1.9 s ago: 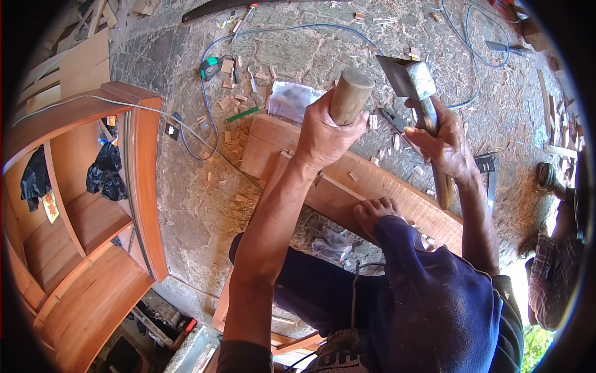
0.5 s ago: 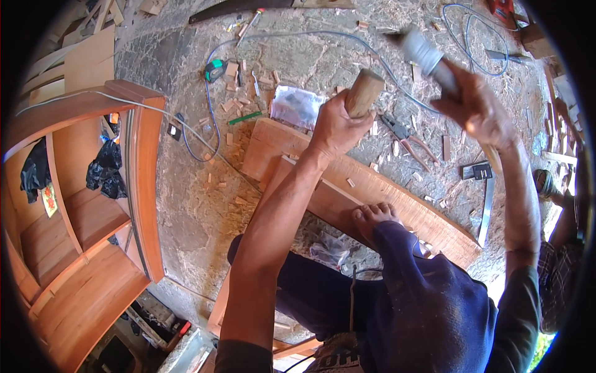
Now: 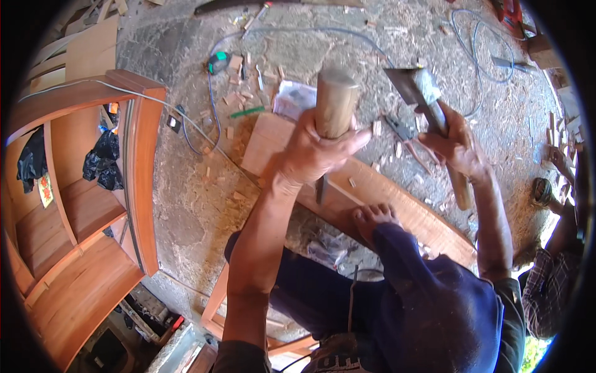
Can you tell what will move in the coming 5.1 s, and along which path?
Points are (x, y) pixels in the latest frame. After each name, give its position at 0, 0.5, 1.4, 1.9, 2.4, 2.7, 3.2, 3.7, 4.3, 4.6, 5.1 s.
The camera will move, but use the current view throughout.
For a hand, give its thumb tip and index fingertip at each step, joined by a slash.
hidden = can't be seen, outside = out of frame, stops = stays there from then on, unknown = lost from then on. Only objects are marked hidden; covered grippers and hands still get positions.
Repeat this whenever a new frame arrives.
wooden-handled chisel: (334, 112) (346, 102) (382, 93) (382, 98) (362, 104) (364, 104) (376, 100) (374, 93) (381, 95) (366, 119) (276, 172)
wooden-handled hatchet: (429, 107) (421, 115) (449, 58) (431, 92) (422, 114) (425, 116) (447, 64) (424, 87) (451, 60) (435, 103) (409, 138)
left hand: (371, 136)/(360, 131) (369, 118)/(360, 106) (391, 110)/(379, 106) (390, 116)/(380, 109) (378, 122)/(370, 117) (379, 122)/(371, 119) (386, 120)/(376, 112) (385, 114)/(375, 110) (389, 114)/(374, 107) (378, 156)/(368, 148) (316, 165)/(299, 165)
right hand: (423, 136)/(420, 114) (408, 144)/(408, 124) (435, 96)/(432, 67) (432, 118)/(429, 95) (410, 140)/(411, 120) (410, 143)/(411, 122) (424, 98)/(426, 71) (432, 108)/(426, 89) (437, 92)/(434, 74) (423, 135)/(421, 112) (396, 165)/(397, 141)

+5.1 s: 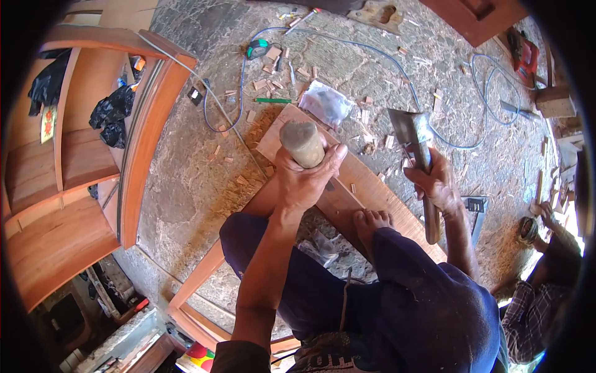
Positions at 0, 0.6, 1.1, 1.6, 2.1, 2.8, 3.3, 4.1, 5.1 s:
wooden-handled chisel: (305, 149) (289, 166) (282, 170) (283, 170) (333, 206) (269, 191) (282, 196) hidden (288, 180)
wooden-handled hatchet: (419, 151) (406, 165) (402, 174) (399, 178) (419, 229) (338, 216) (376, 192) (314, 219) (381, 187)
left hand: (344, 150)/(328, 147) (321, 152)/(309, 158) (314, 152)/(303, 159) (312, 153)/(302, 159) (357, 186)/(345, 184) (321, 184)/(312, 167) (314, 179)/(301, 177) (308, 173)/(294, 162) (322, 174)/(310, 172)
right hand: (406, 171)/(408, 152) (393, 188)/(396, 169) (387, 197)/(390, 173) (384, 201)/(388, 180) (407, 213)/(415, 189) (375, 236)/(365, 207) (383, 212)/(376, 179) (364, 226)/(351, 194) (374, 210)/(375, 174)

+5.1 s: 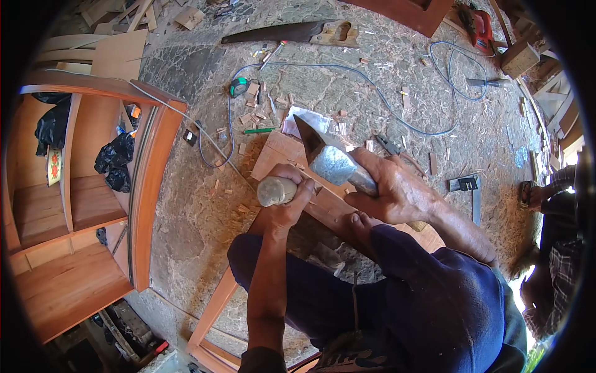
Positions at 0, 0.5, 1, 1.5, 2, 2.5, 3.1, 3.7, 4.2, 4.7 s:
wooden-handled chisel: (278, 191) (284, 173) (291, 151) (276, 168) hidden hidden hidden hidden (306, 119) (337, 109)
wooden-handled hatchet: (356, 176) (291, 204) (382, 159) (375, 170) (313, 168) (237, 215) (305, 167) (278, 202) (377, 140) (409, 127)
left hand: (308, 182)/(296, 181) (301, 188)/(286, 171) (324, 161)/(309, 144) (305, 163)/(292, 163) (296, 179)/(279, 168) (298, 185)/(285, 170) (291, 178)/(281, 165) (301, 181)/(285, 168) (334, 120)/(326, 123) (357, 118)/(347, 116)
right hand: (355, 197)/(349, 167) (350, 191)/(328, 178) (373, 183)/(374, 159) (366, 196)/(364, 166) (344, 189)/(332, 157) (319, 207)/(309, 185) (338, 193)/(310, 147) (333, 192)/(328, 175) (373, 165)/(374, 144) (391, 149)/(393, 133)

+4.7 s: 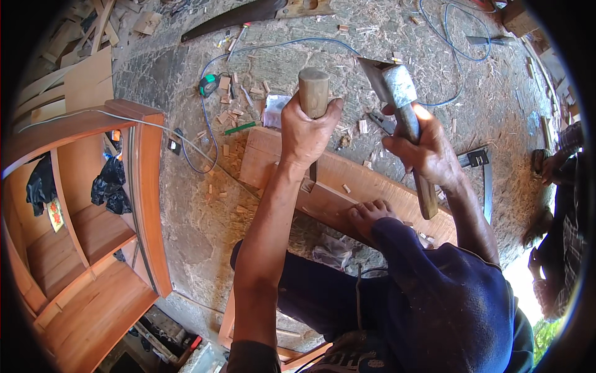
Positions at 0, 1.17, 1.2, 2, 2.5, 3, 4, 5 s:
wooden-handled chisel: (314, 97) (341, 101) (344, 99) (343, 102) (349, 98) (341, 95) (336, 99) (319, 96)
wooden-handled hatchet: (405, 112) (412, 62) (413, 62) (393, 90) (391, 85) (430, 90) (398, 63) (406, 103)
left hand: (340, 104)/(328, 104) (355, 113)/(341, 107) (356, 112)/(342, 107) (357, 112)/(341, 107) (363, 113)/(347, 105) (359, 117)/(344, 113) (355, 111)/(337, 105) (346, 100)/(334, 96)
right hand: (385, 143)/(386, 119) (396, 105)/(400, 79) (395, 99)/(395, 73) (399, 110)/(392, 86) (399, 113)/(394, 89) (409, 114)/(410, 94) (395, 88)/(390, 72) (392, 129)/(393, 113)

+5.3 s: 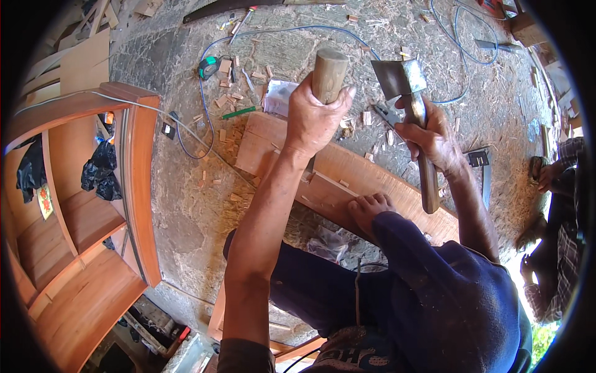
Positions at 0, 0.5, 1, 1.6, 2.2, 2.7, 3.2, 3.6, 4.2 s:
wooden-handled chisel: (327, 81) (358, 89) (368, 88) (350, 88) (350, 85) (357, 90) (354, 94) (358, 90) (323, 82)
wooden-handled hatchet: (413, 100) (391, 73) (413, 62) (395, 79) (411, 62) (421, 90) (400, 79) (401, 64) (399, 89)
left hand: (352, 92)/(337, 85) (373, 102)/(356, 91) (380, 105)/(364, 96) (368, 103)/(349, 96) (365, 102)/(349, 95) (369, 106)/(358, 98) (369, 111)/(355, 102) (377, 114)/(361, 116) (349, 94)/(337, 88)
right hand: (398, 127)/(398, 110) (402, 93)/(396, 74) (407, 95)/(406, 75) (401, 102)/(398, 81) (402, 99)/(398, 77) (403, 117)/(404, 98) (405, 104)/(395, 79) (391, 96)/(390, 79) (384, 115)/(384, 98)

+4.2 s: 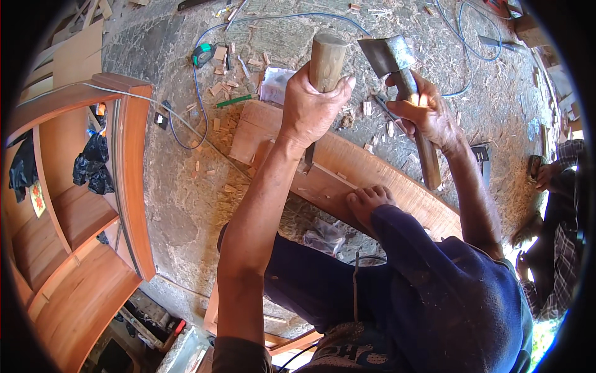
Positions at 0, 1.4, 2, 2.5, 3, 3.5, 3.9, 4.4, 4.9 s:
wooden-handled chisel: (325, 69) (263, 190) (244, 175) (221, 157) (252, 184) (280, 207) (303, 156) (335, 82) (356, 82)
wooden-handled hatchet: (404, 79) (372, 136) (281, 257) (392, 135) (374, 148) (357, 169) (281, 248) (400, 112) (414, 102)
left hand: (353, 82)/(339, 76) (288, 164)/(271, 165) (315, 207)/(310, 197) (272, 139)/(239, 125) (294, 165)/(274, 161) (309, 183)/(294, 177) (279, 189)/(268, 180) (354, 107)/(338, 77) (375, 103)/(359, 85)
right hand: (388, 105)/(388, 88) (371, 169)/(364, 131) (339, 245)/(314, 223) (382, 162)/(384, 127) (370, 177)/(369, 143) (373, 195)/(366, 161) (329, 222)/(311, 207) (390, 141)/(395, 118) (399, 130)/(402, 112)

